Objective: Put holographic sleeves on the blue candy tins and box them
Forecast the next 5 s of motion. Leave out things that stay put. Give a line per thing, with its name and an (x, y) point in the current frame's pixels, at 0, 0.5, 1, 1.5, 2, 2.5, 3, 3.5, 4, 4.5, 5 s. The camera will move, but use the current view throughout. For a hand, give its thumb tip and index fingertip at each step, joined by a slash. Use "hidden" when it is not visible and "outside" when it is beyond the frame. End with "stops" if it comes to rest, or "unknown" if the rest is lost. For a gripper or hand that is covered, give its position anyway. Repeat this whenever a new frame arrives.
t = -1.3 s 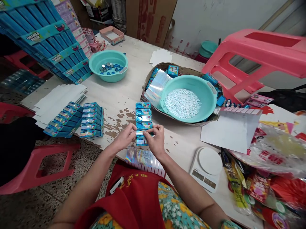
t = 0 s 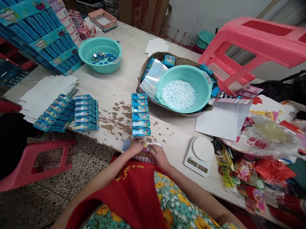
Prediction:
holographic sticker sheet: (143, 153) (143, 150) (143, 150) (143, 150) (142, 152) (141, 152) (148, 144) (148, 144) (148, 144) (142, 150) (140, 152)
holographic sticker strip: hidden (152, 144) (137, 116) (140, 116) (140, 116) (140, 116) (140, 116) hidden hidden hidden hidden
holographic sticker strip: hidden hidden hidden hidden hidden hidden (151, 146) (136, 109) (138, 109) stops
left hand: (144, 142)/(144, 144) (149, 146)/(148, 149) (132, 115)/(132, 114) (128, 129)/(128, 130) (142, 142)/(142, 144) (142, 141)/(141, 143) (150, 148)/(150, 151) (131, 107)/(132, 107) (128, 117)/(127, 118) (139, 145)/(139, 143) (138, 145)/(139, 142)
right hand: (150, 153)/(147, 151) (155, 141)/(157, 143) (143, 114)/(144, 116) (155, 119)/(155, 120) (148, 146)/(146, 142) (146, 152)/(145, 150) (155, 145)/(158, 147) (141, 107)/(143, 109) (150, 107)/(152, 106) (144, 146)/(145, 142) (143, 150)/(144, 144)

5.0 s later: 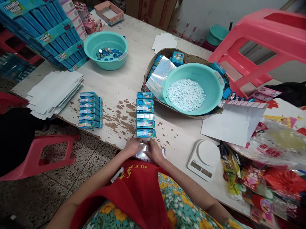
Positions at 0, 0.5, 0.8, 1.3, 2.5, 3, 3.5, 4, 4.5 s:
holographic sticker strip: hidden hidden hidden (144, 130) (142, 102) stops
left hand: (141, 146)/(142, 142) (140, 141)/(140, 144) (139, 141)/(139, 143) (141, 130)/(140, 135) (134, 108)/(132, 108) (137, 143)/(135, 139) (137, 141)/(136, 144) (137, 140)/(136, 143) (140, 126)/(141, 127)
right hand: (146, 151)/(147, 144) (145, 152)/(143, 146) (148, 152)/(148, 153) (150, 127)/(151, 128) (148, 99)/(152, 98) (162, 118)/(162, 116) (144, 150)/(139, 144) (142, 152)/(142, 153) (147, 123)/(149, 126)

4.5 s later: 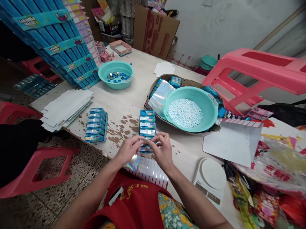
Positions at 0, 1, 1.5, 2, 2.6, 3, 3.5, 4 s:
row of blue candy tins: (148, 130) (147, 133) (145, 135) (83, 121) (87, 120) stops
left hand: (143, 141)/(144, 142) (139, 112)/(139, 111) (139, 128)/(142, 122) unknown
right hand: (150, 139)/(152, 141) (150, 111)/(153, 108) (154, 127)/(148, 123) (86, 116)/(97, 112) (146, 165)/(150, 160) (153, 165)/(155, 164) (149, 168)/(147, 159) (151, 166)/(152, 168)

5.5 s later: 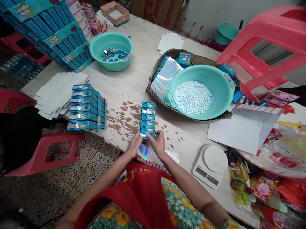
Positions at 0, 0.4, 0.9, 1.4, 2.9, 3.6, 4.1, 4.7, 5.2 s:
left hand: (139, 136)/(139, 131) (143, 150)/(143, 144) (142, 146)/(142, 147) (141, 145)/(143, 146) (141, 148)/(140, 142) (141, 145)/(141, 146) (141, 148)/(144, 147) (141, 122)/(142, 121) (137, 135)/(141, 130)
right hand: (149, 135)/(156, 133) (153, 147)/(153, 144) (149, 154)/(145, 147) (149, 152)/(150, 155) (157, 139)/(158, 136) (145, 156)/(142, 152) (147, 151)/(150, 153) (150, 122)/(151, 123) (156, 122)/(159, 120)

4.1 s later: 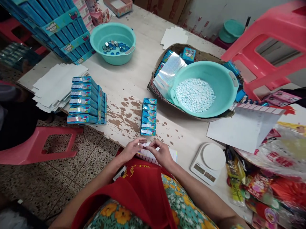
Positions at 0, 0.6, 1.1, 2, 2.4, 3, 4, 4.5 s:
holographic sticker strip: hidden hidden hidden hidden hidden (144, 142) (147, 113) (147, 113)
left hand: (142, 144)/(145, 143) (142, 118)/(143, 117) (138, 131)/(141, 126) (140, 143)/(140, 141) (139, 142)/(139, 144) (139, 139)/(142, 137) (142, 111)/(142, 111) (142, 111)/(142, 111)
right hand: (148, 147)/(150, 149) (152, 118)/(152, 119) (158, 118)/(160, 116) (142, 148)/(142, 140) (141, 149)/(139, 144) (146, 143)/(149, 144) (151, 112)/(152, 114) (151, 113)/(152, 114)

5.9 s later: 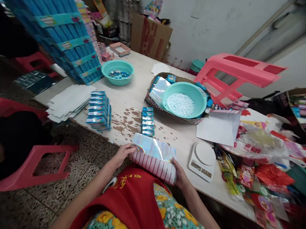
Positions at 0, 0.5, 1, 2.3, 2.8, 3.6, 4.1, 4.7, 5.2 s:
holographic sticker sheet: (153, 158) (86, 184) (83, 177) (128, 203) (131, 199) (140, 186) (141, 184) (144, 179) (146, 180)
left hand: (135, 150)/(136, 149) (50, 163)/(57, 159) (10, 144)/(30, 136) (140, 199)/(145, 189) (143, 190)/(140, 193) (144, 179)/(139, 177) (138, 175)/(128, 177) (135, 169)/(133, 170) (137, 172)/(137, 170)
right hand: (171, 158)/(164, 162) (116, 176)/(116, 166) (109, 218)/(109, 198) (154, 203)/(157, 188) (154, 196)/(156, 186) (153, 177)/(151, 180) (159, 172)/(160, 177) (164, 170)/(166, 175) (167, 169)/(168, 174)

